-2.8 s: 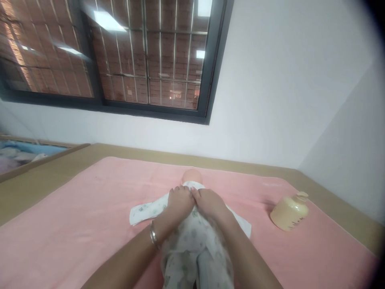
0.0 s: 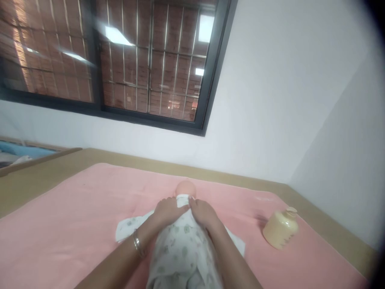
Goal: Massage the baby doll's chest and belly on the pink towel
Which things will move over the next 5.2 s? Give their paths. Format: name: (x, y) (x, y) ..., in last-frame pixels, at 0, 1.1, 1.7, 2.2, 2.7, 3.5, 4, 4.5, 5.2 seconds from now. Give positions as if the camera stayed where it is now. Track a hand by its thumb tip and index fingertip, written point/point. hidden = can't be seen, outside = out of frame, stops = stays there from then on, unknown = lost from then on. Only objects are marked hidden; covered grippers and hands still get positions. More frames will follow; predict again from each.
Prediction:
left hand: (190, 204)/(183, 208) (189, 202)/(183, 206) (190, 207)/(180, 207) (187, 206)/(178, 207) (186, 205)/(181, 208) (190, 212)/(183, 209) (190, 211)/(182, 209) (188, 209)/(183, 210) (190, 212)/(182, 214)

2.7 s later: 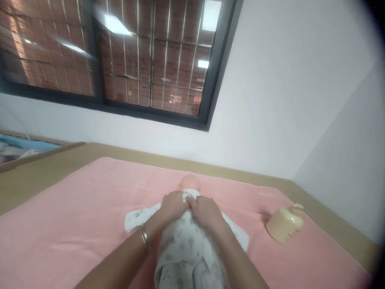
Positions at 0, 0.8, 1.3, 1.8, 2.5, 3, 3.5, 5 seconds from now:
left hand: (191, 199)/(186, 202) (194, 205)/(187, 202) (195, 205)/(187, 203) (192, 203)/(187, 204) (195, 206)/(187, 208) (192, 203)/(186, 204) (194, 203)/(186, 203) (196, 207)/(187, 202)
right hand: (190, 195)/(195, 207) (195, 192)/(197, 204) (195, 193)/(198, 206) (192, 195)/(197, 208) (194, 194)/(196, 205) (192, 195)/(196, 209) (193, 195)/(197, 211) (193, 193)/(198, 198)

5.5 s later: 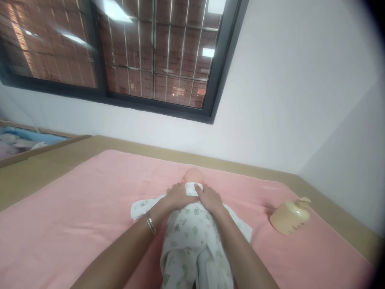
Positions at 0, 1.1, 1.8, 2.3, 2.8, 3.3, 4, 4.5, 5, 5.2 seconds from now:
right hand: (197, 184)/(201, 189) (197, 184)/(201, 190) (198, 187)/(202, 193) (195, 188)/(198, 198) (195, 189)/(199, 201) (195, 189)/(199, 201) (193, 188)/(196, 197) (196, 185)/(197, 194) (194, 188)/(197, 197) (195, 185)/(198, 193)

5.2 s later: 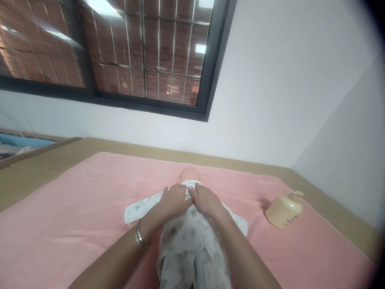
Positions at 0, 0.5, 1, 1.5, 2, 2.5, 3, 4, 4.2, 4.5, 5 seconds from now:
left hand: (194, 195)/(188, 195) (196, 197)/(190, 191) (196, 195)/(191, 192) (196, 195)/(191, 191) (196, 195)/(191, 192) (196, 197)/(191, 193) (195, 196)/(191, 194) (192, 188)/(186, 187) stops
right hand: (190, 185)/(194, 192) (195, 184)/(198, 195) (194, 185)/(197, 197) (194, 185)/(197, 194) (194, 184)/(198, 194) (194, 184)/(198, 193) (193, 184)/(197, 194) (197, 184)/(197, 192) stops

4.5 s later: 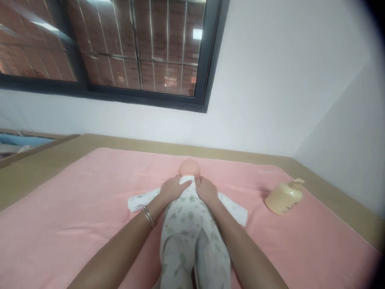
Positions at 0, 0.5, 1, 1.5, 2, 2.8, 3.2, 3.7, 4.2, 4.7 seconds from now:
left hand: (191, 180)/(185, 179) (190, 179)/(186, 180) (185, 176)/(184, 182) (180, 176)/(182, 184) (185, 178)/(183, 184) stops

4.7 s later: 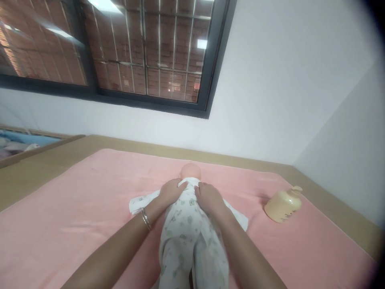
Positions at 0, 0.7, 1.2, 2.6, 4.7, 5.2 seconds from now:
right hand: (197, 186)/(199, 189) (195, 196)/(196, 198) (197, 184)/(197, 189) (195, 184)/(196, 192) (191, 189)/(195, 193) (191, 186)/(197, 191)

